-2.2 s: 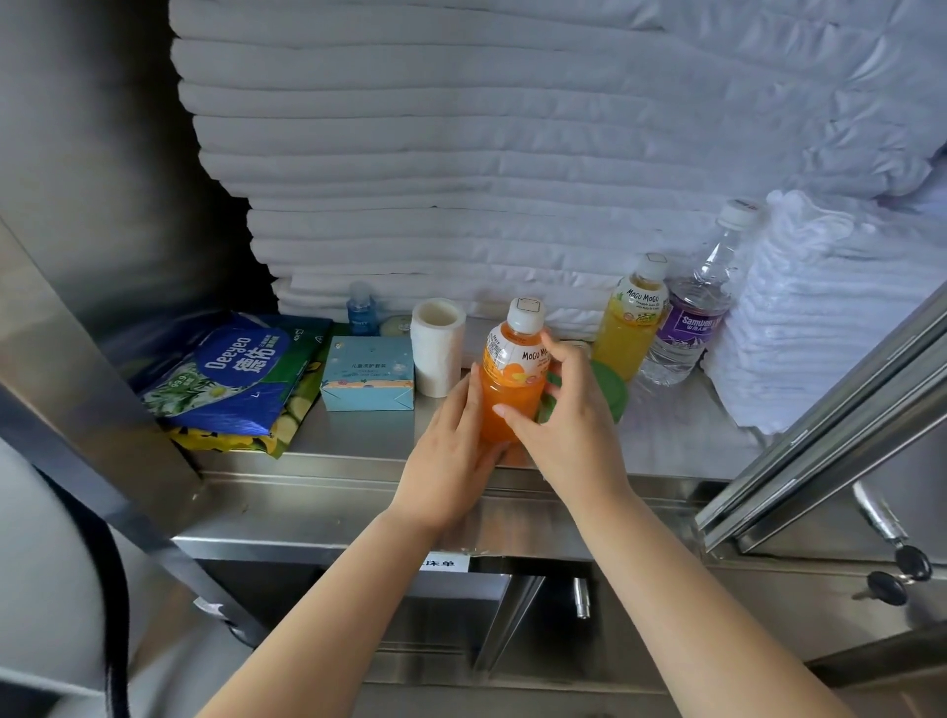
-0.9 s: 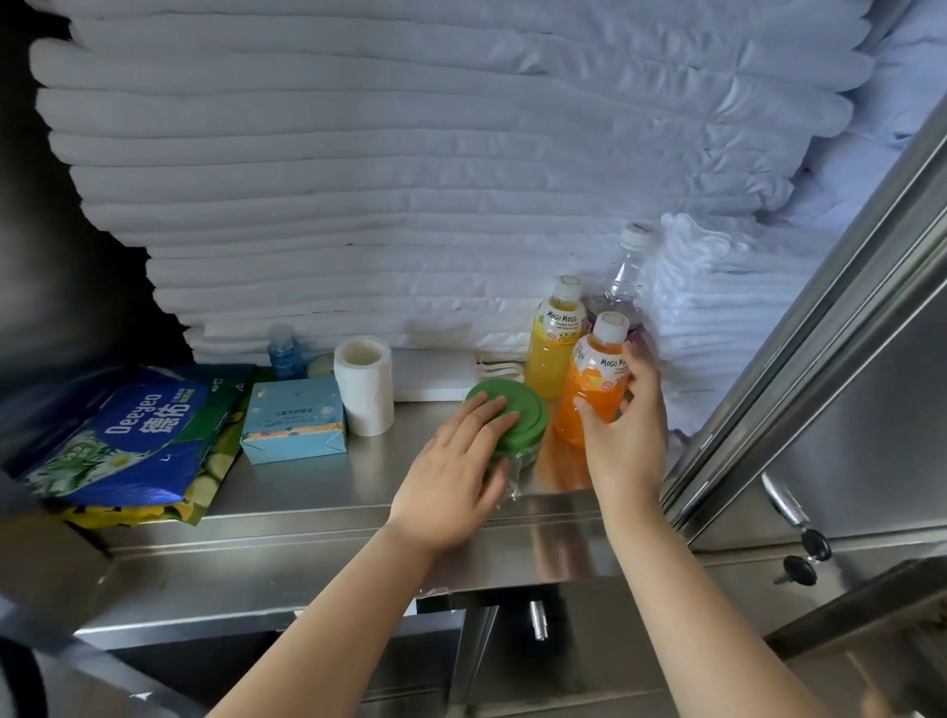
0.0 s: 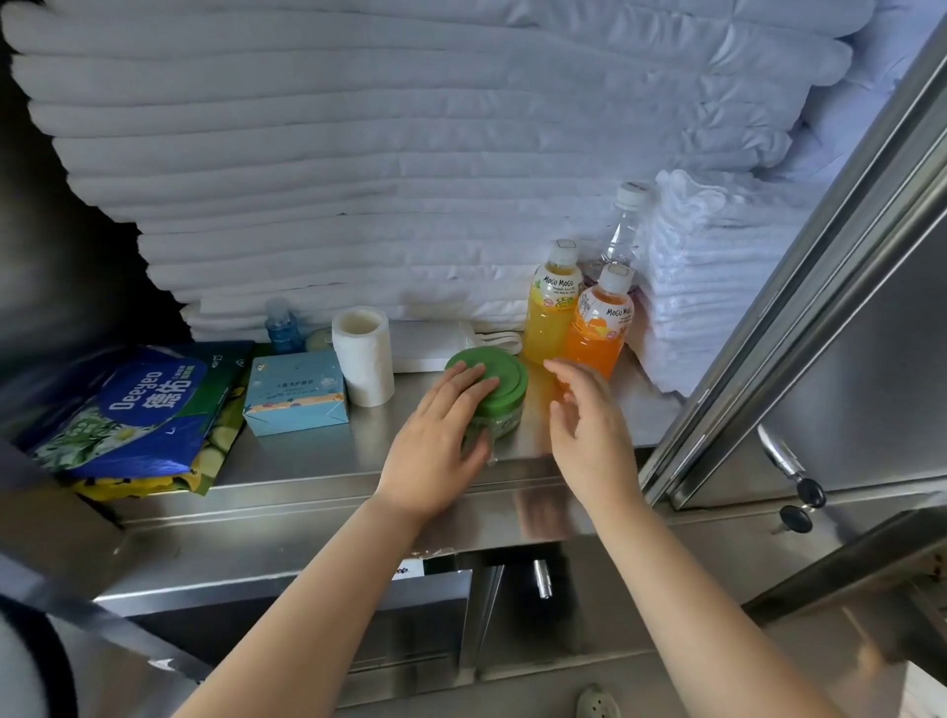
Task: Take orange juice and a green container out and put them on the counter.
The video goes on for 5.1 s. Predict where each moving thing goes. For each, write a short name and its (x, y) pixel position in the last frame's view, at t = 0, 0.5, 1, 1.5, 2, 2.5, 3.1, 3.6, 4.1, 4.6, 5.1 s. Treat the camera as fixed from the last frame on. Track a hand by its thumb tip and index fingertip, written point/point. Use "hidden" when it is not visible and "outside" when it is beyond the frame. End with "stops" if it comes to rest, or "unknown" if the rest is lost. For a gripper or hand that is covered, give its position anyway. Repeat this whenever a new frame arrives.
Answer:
round green lidded container: (487, 388) (465, 398) (453, 398) (444, 397) (440, 399) (436, 399) (435, 401) (424, 396) (419, 403) (413, 409) (396, 427)
left hand: (481, 431)/(489, 378) (417, 420)/(463, 374) (451, 439)/(450, 364) (464, 441)/(449, 362) (477, 435)/(455, 378) (487, 431)/(450, 388) (447, 431)/(448, 382) (433, 427)/(434, 378) (413, 433)/(424, 368) (397, 417)/(425, 378) (379, 425)/(421, 384)
right hand: (557, 400)/(553, 356) (504, 417)/(489, 373) (490, 428)/(492, 371) (477, 427)/(489, 368) (499, 422)/(491, 366) (499, 422)/(491, 367) (489, 426)/(485, 369) (475, 414)/(474, 364) (470, 417)/(469, 369) (459, 417)/(462, 371) (452, 415)/(453, 376)

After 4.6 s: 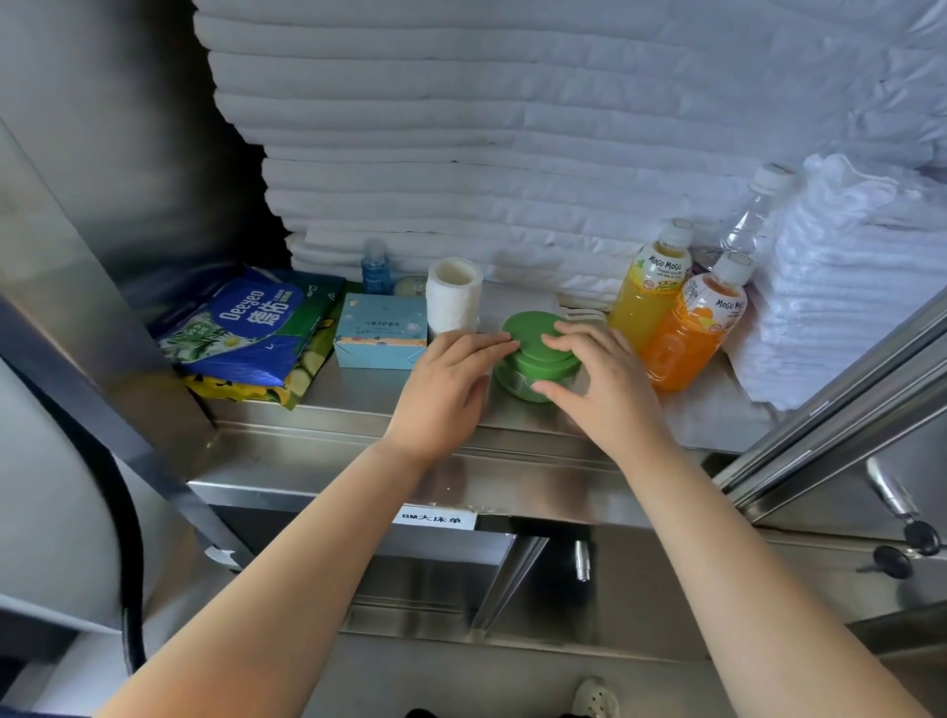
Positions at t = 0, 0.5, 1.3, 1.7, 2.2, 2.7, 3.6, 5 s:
round green lidded container: (537, 354) (532, 362) (555, 370) (550, 369) (546, 365) (537, 362) (513, 350) (635, 402)
left hand: (474, 374)/(508, 339) (458, 377)/(505, 345) (480, 371)/(520, 332) (491, 374)/(518, 357) (494, 363)/(526, 333) (500, 380)/(514, 346) (477, 372)/(496, 341) (858, 474)/(779, 374)
right hand: (536, 385)/(546, 339) (530, 381)/(537, 343) (565, 394)/(540, 353) (557, 392)/(542, 351) (555, 392)/(557, 362) (543, 388)/(543, 342) (534, 375)/(516, 331) (919, 542)/(894, 407)

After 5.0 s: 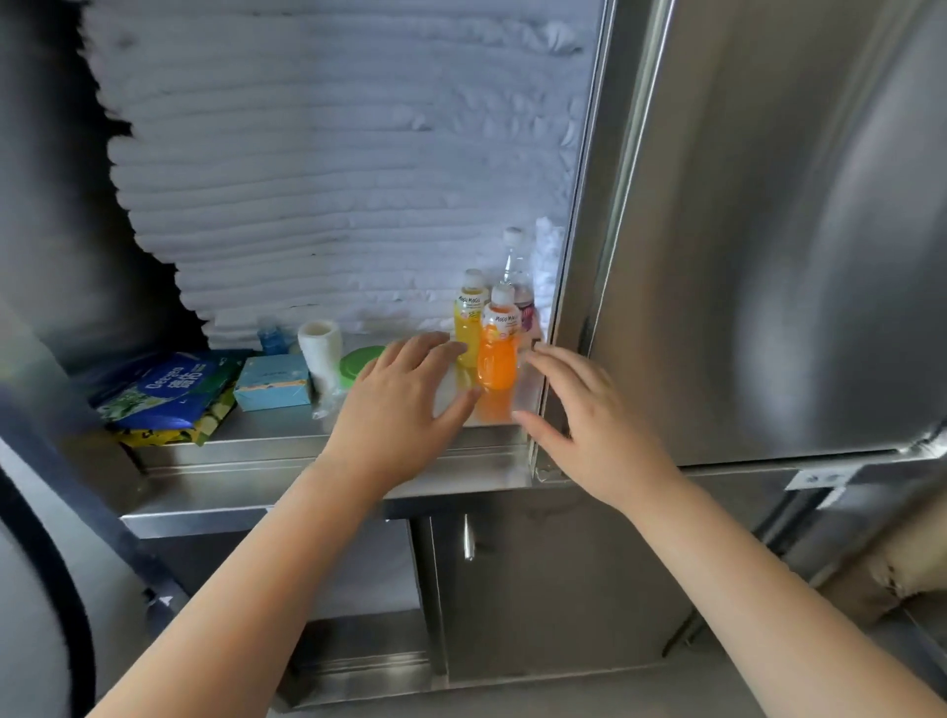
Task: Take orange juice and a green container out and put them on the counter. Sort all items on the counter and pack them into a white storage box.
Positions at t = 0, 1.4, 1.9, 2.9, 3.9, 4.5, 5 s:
left hand: (479, 382)/(462, 343) outside outside outside outside outside outside
right hand: (513, 411)/(523, 349) outside outside outside outside outside outside

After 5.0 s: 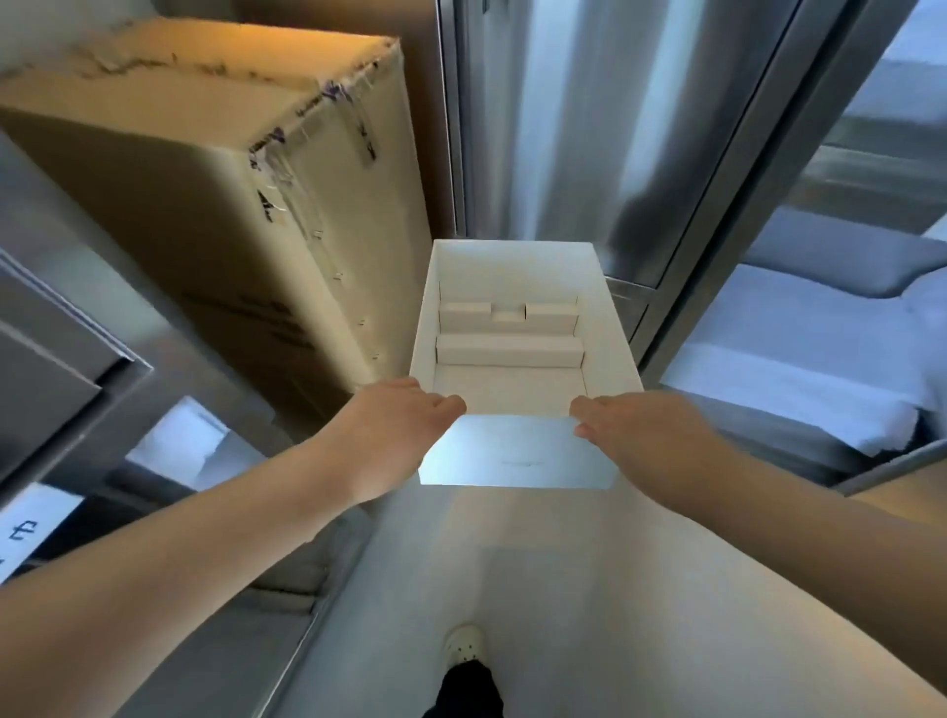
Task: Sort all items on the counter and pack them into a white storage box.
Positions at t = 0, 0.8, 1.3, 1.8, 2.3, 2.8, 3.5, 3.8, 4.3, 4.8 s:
white cardboard storage box: (515, 363) outside hidden hidden hidden hidden hidden hidden hidden hidden
right hand: (579, 419)/(588, 422) outside unknown

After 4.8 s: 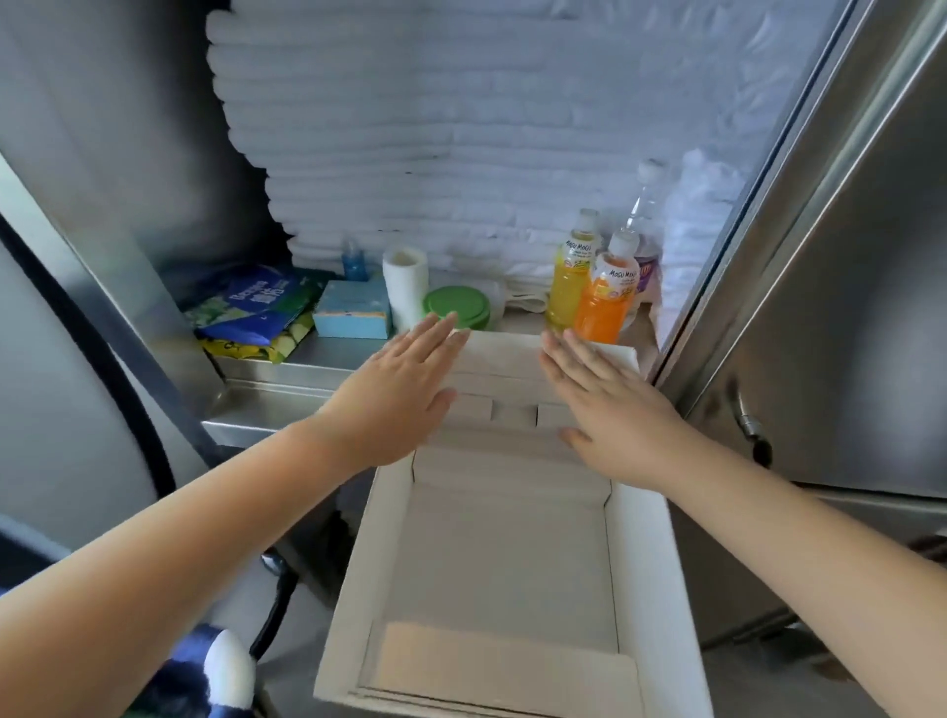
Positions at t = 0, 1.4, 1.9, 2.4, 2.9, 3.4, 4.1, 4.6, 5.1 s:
white cardboard storage box: (511, 533) (401, 448) (339, 434) (342, 431) (347, 433) (345, 448) (345, 464) stops
small blue bottle: (354, 262) (354, 262) (354, 262) (354, 262) (352, 259) (352, 225) (345, 387) (337, 401) (320, 399)
left hand: (456, 376)/(465, 310) (338, 349)/(377, 292) (308, 338)/(330, 281) (312, 336)/(332, 279) (310, 339)/(335, 284) (310, 344)/(337, 289) (302, 343)/(334, 291) (309, 351)/(335, 293) (308, 350)/(333, 292)
right hand: (554, 419)/(542, 338) (440, 365)/(407, 302) (385, 358)/(352, 298) (351, 257)/(334, 238) (362, 249)/(355, 241) (386, 208)/(369, 194) (372, 385)/(367, 379) (388, 408)/(383, 401) (413, 403)/(398, 429)

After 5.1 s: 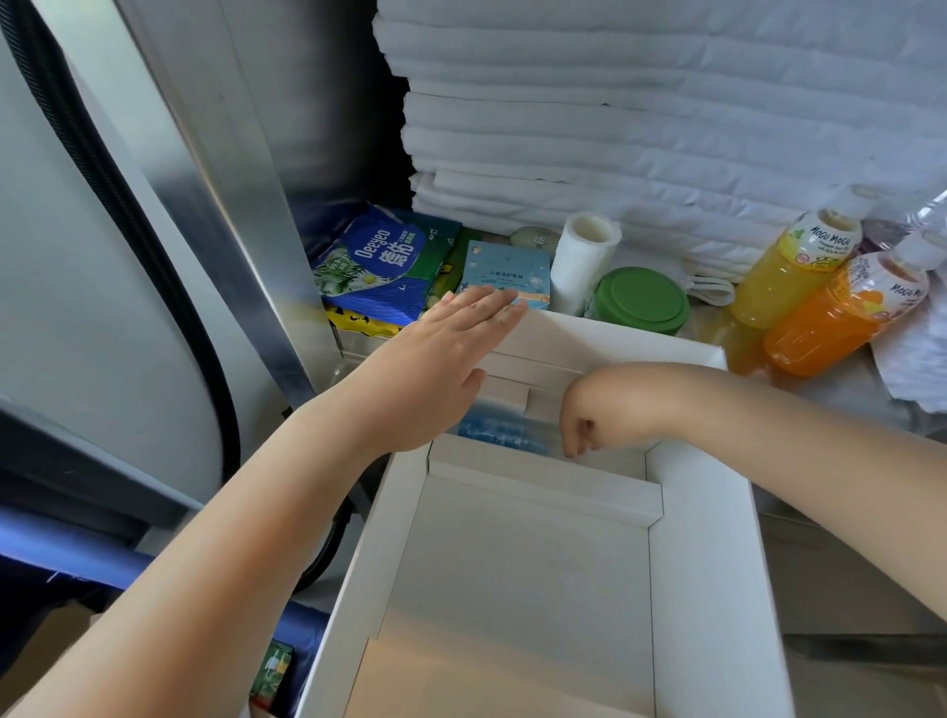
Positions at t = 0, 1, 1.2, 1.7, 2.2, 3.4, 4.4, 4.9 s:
white cardboard storage box: (542, 521) (548, 499) (550, 490) (557, 467) (556, 469) (549, 509) stops
pale green egg-shaped gadget with loop: (533, 240) (533, 240) (533, 240) hidden hidden (601, 377) (582, 398) (589, 434)
right hand: (588, 425)/(561, 450) (562, 217)/(552, 221) (527, 210)/(502, 205) (532, 239)/(505, 242) (534, 226)/(516, 216) (584, 389)/(602, 347) (573, 409)/(589, 377) (575, 433)/(562, 405)

